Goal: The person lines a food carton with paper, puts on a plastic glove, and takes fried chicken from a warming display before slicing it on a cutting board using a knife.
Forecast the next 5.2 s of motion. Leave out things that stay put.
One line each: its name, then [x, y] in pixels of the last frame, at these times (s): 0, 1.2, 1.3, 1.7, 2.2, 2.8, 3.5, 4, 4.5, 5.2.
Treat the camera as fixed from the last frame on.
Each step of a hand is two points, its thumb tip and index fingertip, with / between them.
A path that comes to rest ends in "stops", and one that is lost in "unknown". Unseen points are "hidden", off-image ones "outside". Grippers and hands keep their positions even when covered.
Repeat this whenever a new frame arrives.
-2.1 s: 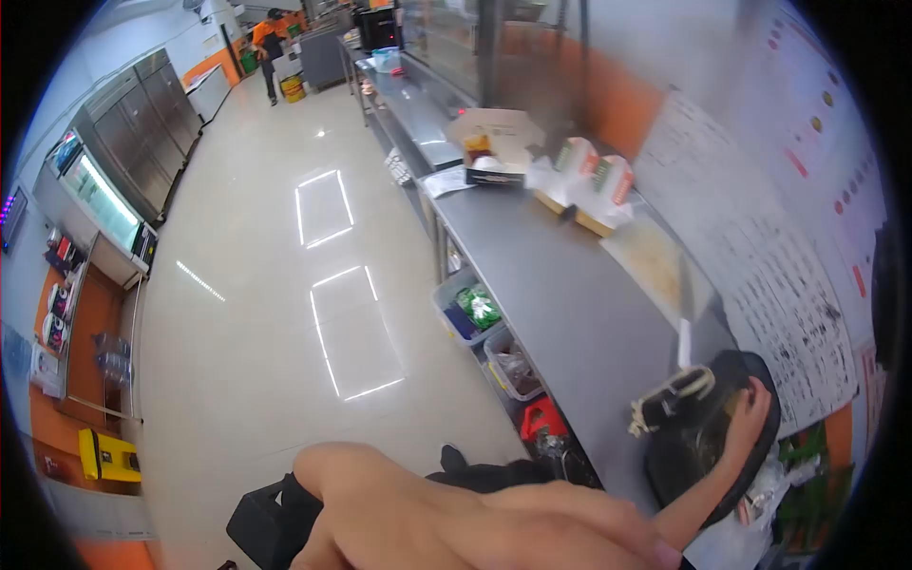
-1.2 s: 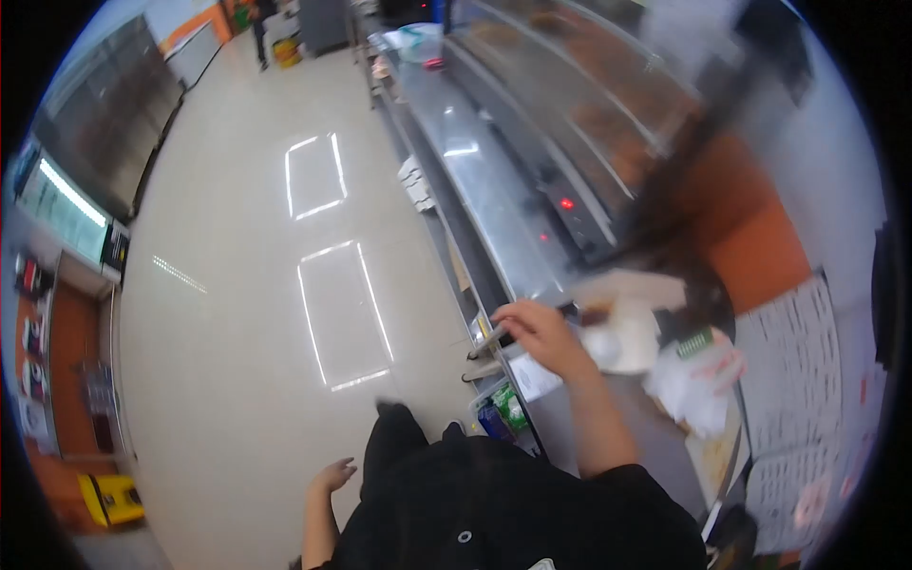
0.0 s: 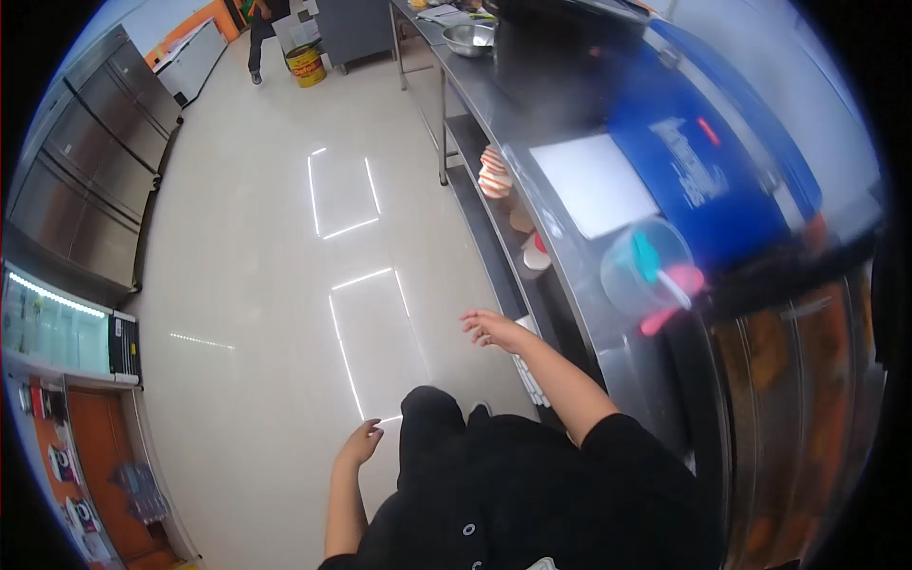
orange and green food carton: hidden [461, 172] [432, 174] [495, 69] [497, 92] [480, 81] [489, 79] [485, 69] [486, 78] [588, 71]
white paper sheet: [593, 182] [593, 182] [593, 182] [593, 182] [593, 182] [593, 182] [593, 182] [595, 185] [597, 193] [691, 187]
left hand: [382, 431]/[374, 418] [439, 215]/[440, 215] [409, 212]/[413, 208] [443, 96]/[457, 95] [447, 79]/[460, 83] [432, 73]/[442, 74] [441, 73]/[453, 75] [439, 75]/[452, 77] [436, 80]/[449, 80] [549, 118]/[576, 116]
right hand: [473, 322]/[464, 319] [500, 190]/[506, 192] [490, 185]/[496, 190] [552, 148]/[562, 148] [593, 162]/[613, 163] [546, 156]/[559, 155] [543, 149]/[553, 149] [541, 151]/[545, 149] [553, 160]/[557, 154] [687, 132]/[700, 143]

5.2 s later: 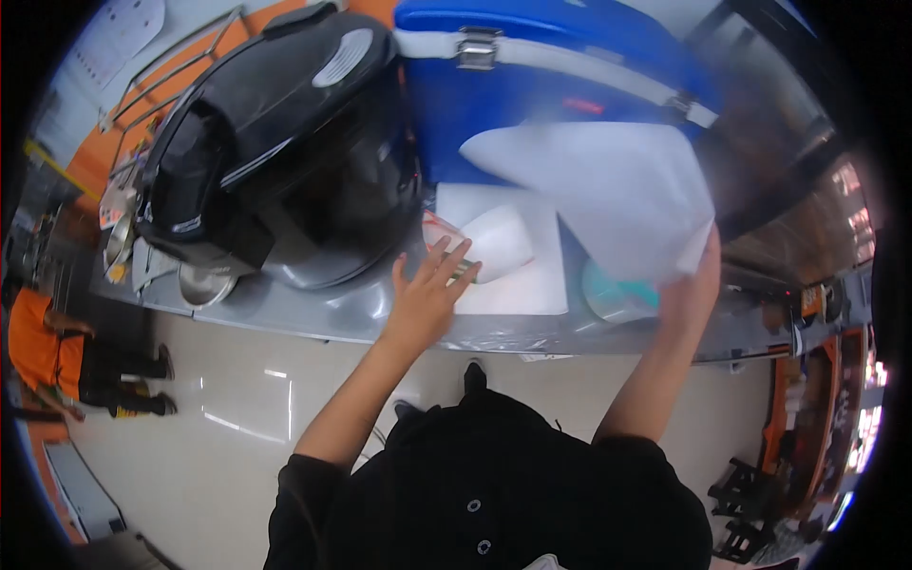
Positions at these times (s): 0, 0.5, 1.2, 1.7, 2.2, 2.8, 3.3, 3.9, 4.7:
orange and green food carton: [482, 244] [457, 262] [405, 301] [405, 301] [405, 301] [405, 301] [445, 277] [472, 261] [451, 260]
white paper sheet: [620, 192] [468, 288] [341, 336] [408, 321] [401, 271] [455, 188] [457, 246] [308, 277] [471, 271]
left hand: [450, 300]/[472, 267] [434, 336]/[441, 309] [228, 393]/[213, 370] [288, 402]/[271, 371] [216, 249]/[220, 235] [301, 98]/[301, 102] [416, 153]/[400, 146] [162, 230]/[166, 235] [573, 211]/[560, 206]
right hand: [683, 236]/[675, 209] [539, 301]/[554, 250] [417, 295]/[412, 261] [500, 280]/[501, 259] [566, 263]/[565, 226] [635, 162]/[620, 154] [550, 206]/[547, 150] [499, 293]/[495, 295] [522, 261]/[525, 236]

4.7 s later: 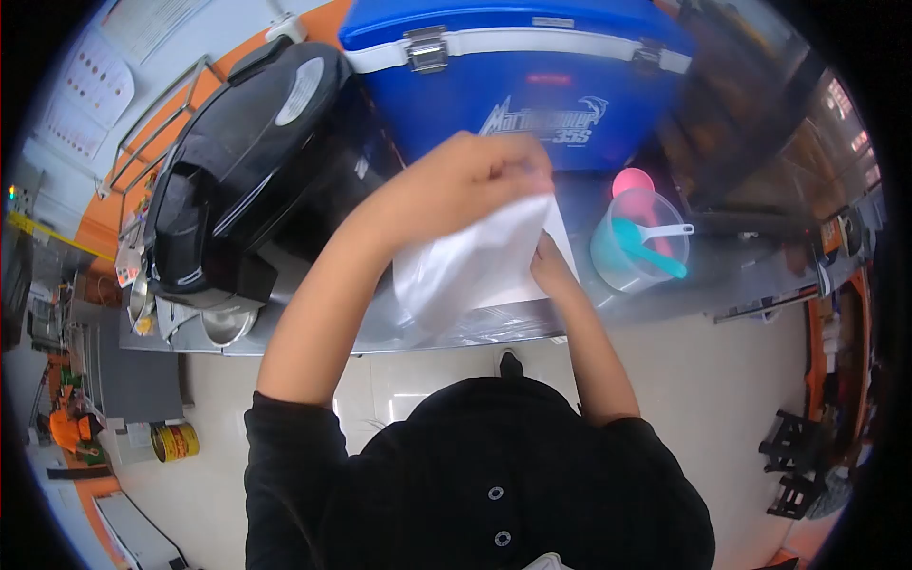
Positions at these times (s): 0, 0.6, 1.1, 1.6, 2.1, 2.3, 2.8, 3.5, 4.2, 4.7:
orange and green food carton: [450, 258] [444, 259] [452, 237] [436, 229] stops
white paper sheet: [467, 266] [508, 246] [511, 246] [522, 232] [492, 266] [499, 245] [487, 242] [490, 275] [507, 262] [522, 257]
left hand: [539, 191]/[527, 188] [530, 176]/[524, 168] [508, 253]/[522, 227] [523, 235]/[544, 209] [460, 262]/[454, 246] [442, 268]/[444, 275] [450, 283]/[448, 265] [480, 283]/[498, 263] [492, 273]/[512, 254] [496, 266]/[518, 254]
right hand: [526, 246]/[524, 221] [532, 246]/[535, 207] [531, 253]/[525, 233] [544, 237]/[543, 215] [548, 226]/[540, 217] [510, 181]/[506, 174] [481, 180]/[476, 175] [516, 218]/[514, 214] [543, 217]/[542, 210] [539, 209]/[537, 203]

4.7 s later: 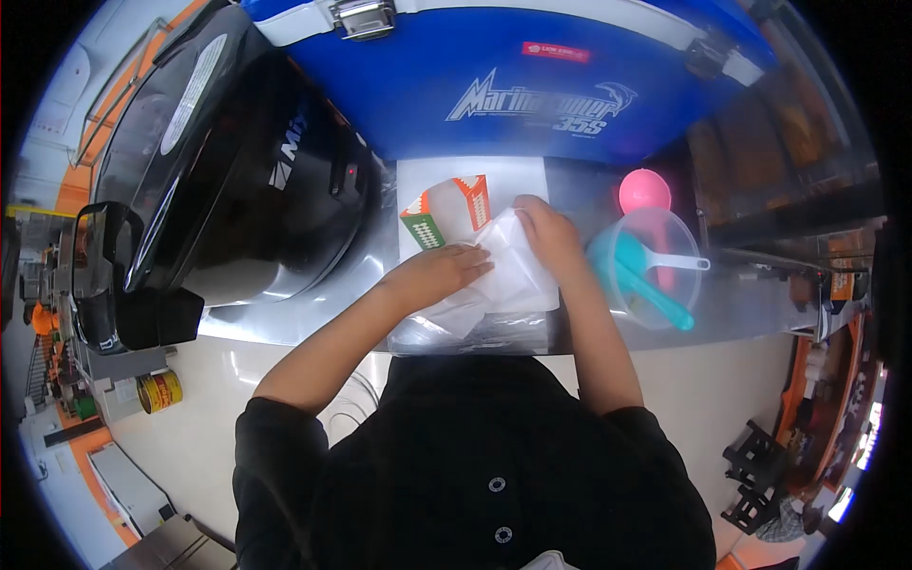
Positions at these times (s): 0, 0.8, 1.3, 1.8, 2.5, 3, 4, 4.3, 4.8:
orange and green food carton: [453, 218] [456, 218] [451, 218] [459, 212] [444, 238] [626, 377] [792, 446] [806, 416] [848, 315]
white paper sheet: [492, 271] [502, 263] [501, 261] [495, 267] [461, 302] [637, 458] [789, 468] [803, 434] [847, 329]
left hand: [459, 277]/[487, 265] [470, 281]/[486, 266] [479, 303]/[498, 264] [471, 300]/[491, 265] [378, 309]/[366, 281] [614, 463]/[626, 421] [784, 466]/[790, 463] unknown
right hand: [521, 214]/[520, 205] [519, 262]/[531, 212] [524, 259]/[531, 211] [495, 308]/[493, 300] [490, 350]/[488, 345] [631, 515]/[633, 509] [765, 503]/[766, 511] [805, 460]/[800, 452] [846, 340]/[842, 334]

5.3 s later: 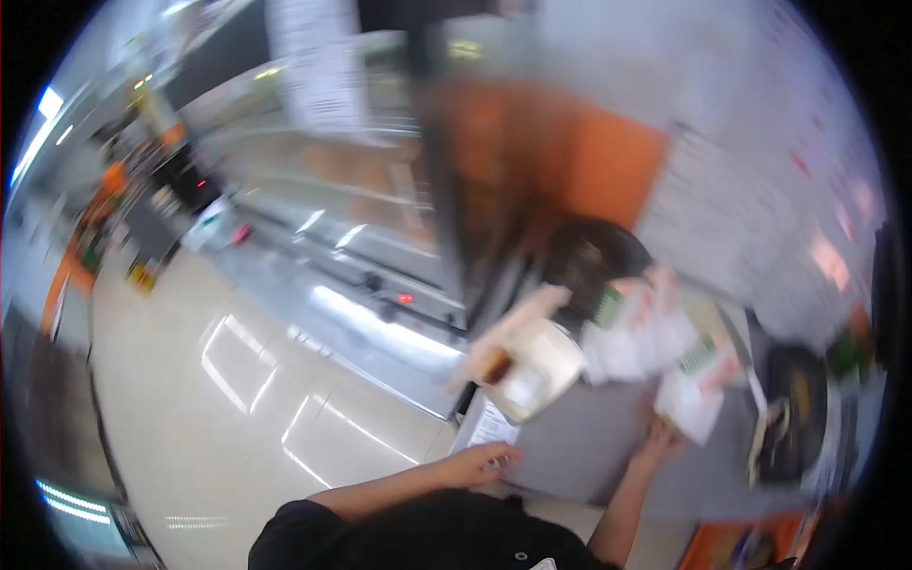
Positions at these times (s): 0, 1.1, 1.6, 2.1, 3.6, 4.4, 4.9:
orange and green food carton: hidden hidden hidden hidden [205, 259] [173, 299] [244, 392]

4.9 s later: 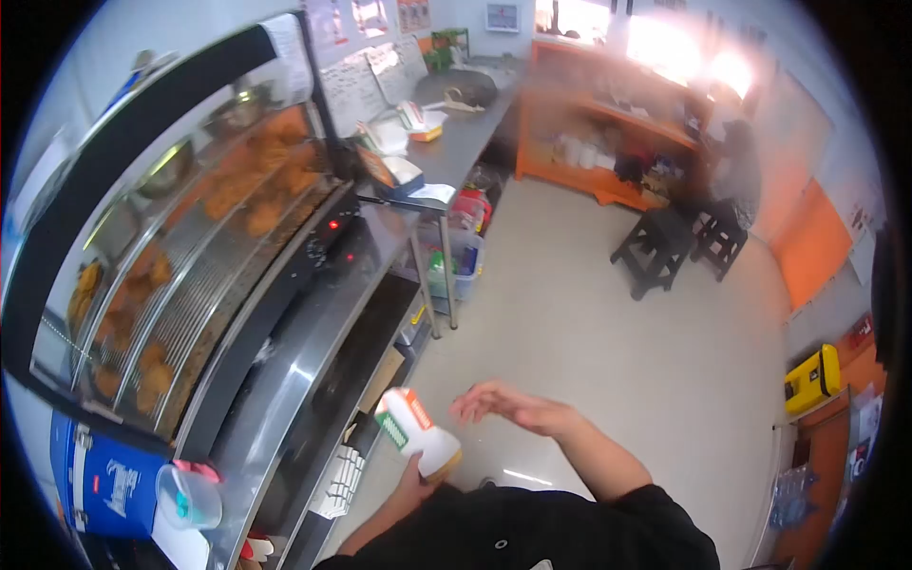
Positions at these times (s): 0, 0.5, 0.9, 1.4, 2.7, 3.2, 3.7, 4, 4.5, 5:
orange and green food carton: [418, 432] [502, 232] [522, 147] [469, 91] [475, 55] [487, 58] [487, 77] [492, 91] [515, 116] hidden
sauce sachet: hidden hidden hidden hidden [504, 59] [501, 60] [498, 61] [495, 62] [521, 117] hidden
left hand: [419, 450]/[433, 447] [496, 235]/[502, 244] [517, 147]/[523, 156] [473, 91]/[470, 96] [482, 55]/[474, 63] [492, 57]/[485, 66] [498, 74]/[490, 83] [504, 91]/[497, 97] [531, 113]/[520, 120] [547, 137]/[538, 150]
right hand: [520, 420]/[463, 406] [605, 104]/[581, 91] [632, 122]/[627, 119] [560, 90]/[554, 91] [499, 50]/[498, 53] [500, 51]/[501, 52] [495, 30]/[494, 29] [492, 59]/[491, 59] [508, 110]/[500, 116] [486, 139]/[479, 144]

